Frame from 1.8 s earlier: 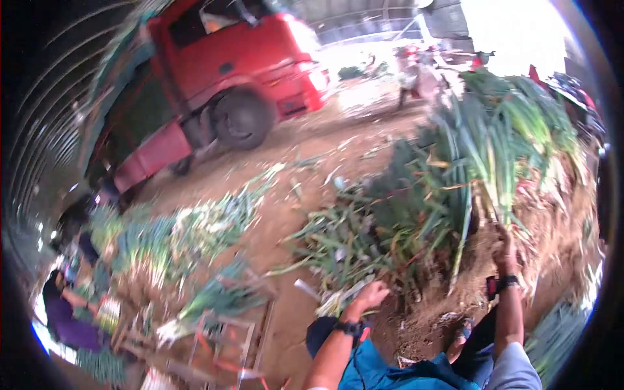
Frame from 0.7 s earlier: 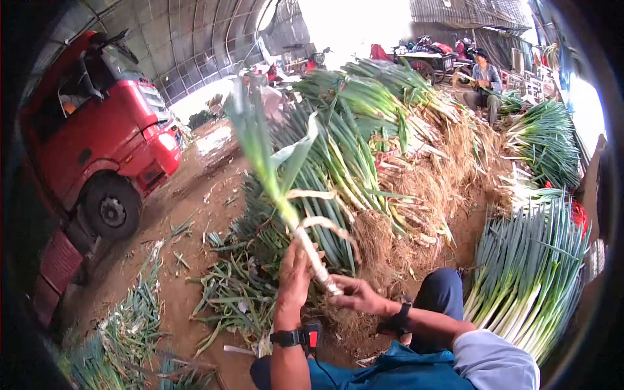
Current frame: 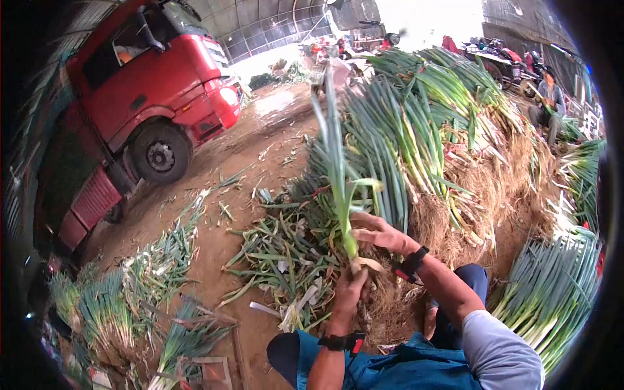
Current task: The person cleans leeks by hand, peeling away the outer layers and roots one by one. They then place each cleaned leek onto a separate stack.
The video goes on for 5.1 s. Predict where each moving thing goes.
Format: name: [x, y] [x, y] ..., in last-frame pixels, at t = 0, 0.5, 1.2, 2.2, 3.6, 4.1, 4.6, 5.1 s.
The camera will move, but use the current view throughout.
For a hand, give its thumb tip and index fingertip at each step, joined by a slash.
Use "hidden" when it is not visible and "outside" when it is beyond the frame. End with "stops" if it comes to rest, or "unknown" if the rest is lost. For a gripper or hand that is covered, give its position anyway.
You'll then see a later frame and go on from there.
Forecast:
long leek with green leaves: [344, 216] [356, 226] [390, 224] [392, 213] [368, 210] [412, 214] [394, 222] [376, 216]
left hand: [364, 269]/[364, 267] [360, 268]/[359, 266] [386, 265]/[382, 257] [390, 242]/[383, 243] [374, 257]/[372, 254] [401, 264]/[407, 268] [384, 273]/[382, 263] [365, 259]/[376, 263]
right hand: [357, 233]/[350, 217] [369, 251]/[367, 249] [399, 219]/[392, 219] [389, 233]/[384, 231] [371, 267]/[367, 264] [408, 218]/[400, 221] [391, 225]/[387, 226] [385, 249]/[381, 247]

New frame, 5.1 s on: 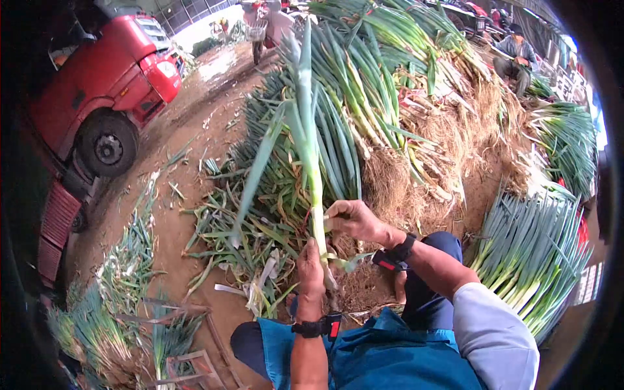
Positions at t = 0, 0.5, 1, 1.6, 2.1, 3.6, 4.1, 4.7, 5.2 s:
long leek with green leaves: [314, 185] [310, 189] [338, 192] [341, 210] [346, 205] [451, 159] [438, 154] [440, 157] [413, 155]
left hand: [307, 239]/[323, 241] [313, 243]/[328, 240] [329, 226]/[318, 223] [335, 243]/[328, 232] [308, 241]/[314, 242] [300, 284]/[299, 285] [254, 280]/[238, 260] [268, 242]/[271, 242] [344, 240]/[325, 228]
right hand: [329, 227]/[325, 224] [334, 198]/[331, 202] [328, 214]/[326, 211] [335, 232]/[331, 226] [354, 203]/[344, 202] [433, 145]/[431, 150] [442, 137]/[433, 143] [443, 138]/[441, 145] [419, 125]/[408, 121]

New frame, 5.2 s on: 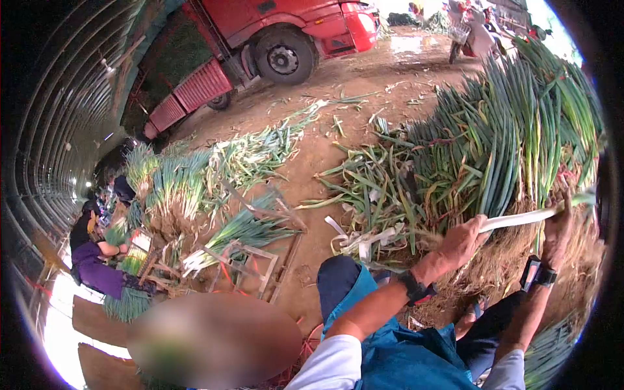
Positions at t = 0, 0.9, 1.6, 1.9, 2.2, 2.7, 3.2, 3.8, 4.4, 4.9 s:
leek with fanned green leaves: [493, 227] [493, 227] [493, 227] [493, 227] [493, 227] [493, 227] [493, 227] [493, 227] [485, 223] [493, 183]
left hand: [489, 236]/[484, 218] [446, 239]/[445, 236] [442, 255]/[442, 252] [448, 253]/[447, 253] [456, 255]/[454, 252] [465, 260]/[464, 254] [446, 262]/[441, 255] [444, 244]/[442, 240] [407, 234]/[405, 228] [476, 233]/[470, 213]

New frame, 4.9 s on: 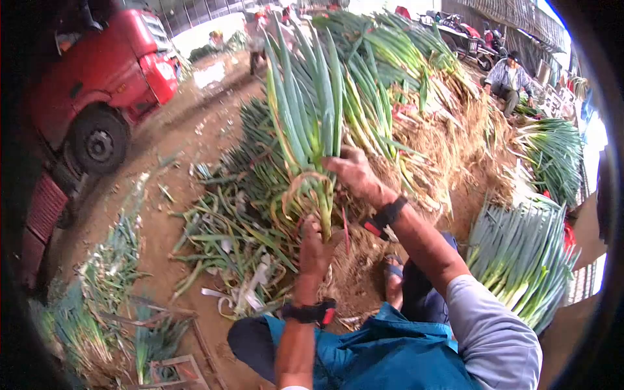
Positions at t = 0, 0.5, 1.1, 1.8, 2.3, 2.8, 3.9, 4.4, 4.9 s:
leek with fanned green leaves: [320, 180] [320, 188] [267, 203] [307, 214] [310, 211] [295, 211] [338, 195] [447, 144] [379, 162]
left hand: [334, 232]/[316, 218] [320, 224]/[337, 222] [272, 219]/[285, 225] [300, 249]/[312, 247] [302, 239]/[313, 235] [296, 231]/[288, 223] [316, 226]/[306, 228] [241, 254]/[234, 254] [356, 214]/[347, 199]
right hand: [329, 161]/[324, 158] [323, 193]/[314, 188] [326, 241]/[322, 237] [339, 145]/[332, 147] [339, 207]/[319, 200] [297, 215]/[299, 188] [329, 194]/[332, 178] [476, 127]/[448, 109] [420, 137]/[380, 124]

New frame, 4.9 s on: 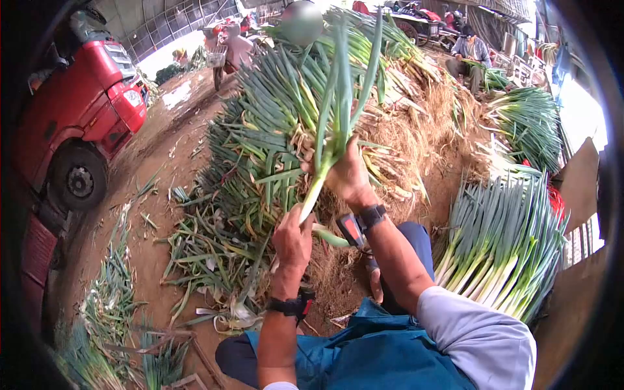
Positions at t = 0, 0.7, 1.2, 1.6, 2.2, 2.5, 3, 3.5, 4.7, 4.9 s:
leek with fanned green leaves: [327, 166] [308, 199] [314, 204] [326, 196] [310, 196] [316, 193] [314, 199] [315, 204] [316, 173] [305, 161]
left hand: [313, 219]/[303, 206] [309, 224]/[299, 215] [301, 232]/[298, 226] [291, 233]/[288, 235] [319, 220]/[311, 217] [313, 224]/[307, 219] [313, 221]/[304, 211] [313, 227]/[305, 222] [309, 245]/[301, 240] [311, 238]/[306, 231]
right hand: [360, 136]/[320, 129] [315, 177]/[304, 181] [319, 187]/[308, 186] [330, 182]/[317, 185] [335, 161]/[301, 171] [317, 186]/[306, 186] [313, 201]/[304, 199] [316, 206]/[305, 207] [305, 177]/[296, 171] [290, 201]/[284, 191]

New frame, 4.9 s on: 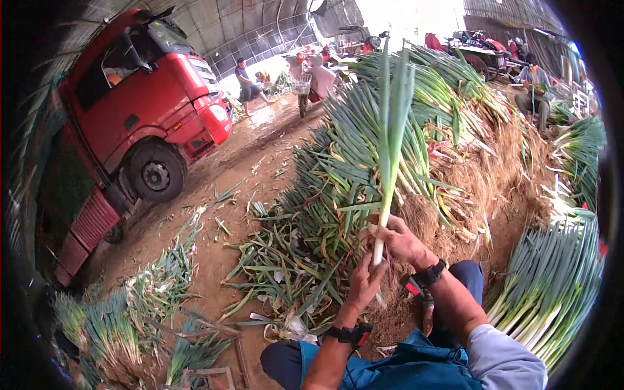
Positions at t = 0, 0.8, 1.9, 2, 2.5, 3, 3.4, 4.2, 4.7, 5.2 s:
leek with fanned green leaves: [388, 195] [375, 211] [396, 212] [392, 219] [404, 211] [405, 217] [399, 218] [403, 211] [439, 187] [425, 194]
left hand: [383, 262]/[379, 256] [382, 276]/[379, 267] [390, 278]/[392, 271] [387, 280]/[389, 273] [392, 281]/[389, 265] [394, 276]/[388, 262] [388, 277]/[385, 272] [392, 290]/[391, 287] [199, 297]/[199, 302] [303, 257]/[304, 252]
right hand: [372, 227]/[367, 219] [384, 221]/[368, 217] [435, 186]/[428, 186] [435, 164]/[425, 165] [393, 221]/[394, 212] [404, 219]/[411, 216] [281, 362]/[266, 349] [404, 195]/[391, 198] [435, 179]/[430, 179] [424, 183]/[418, 185]

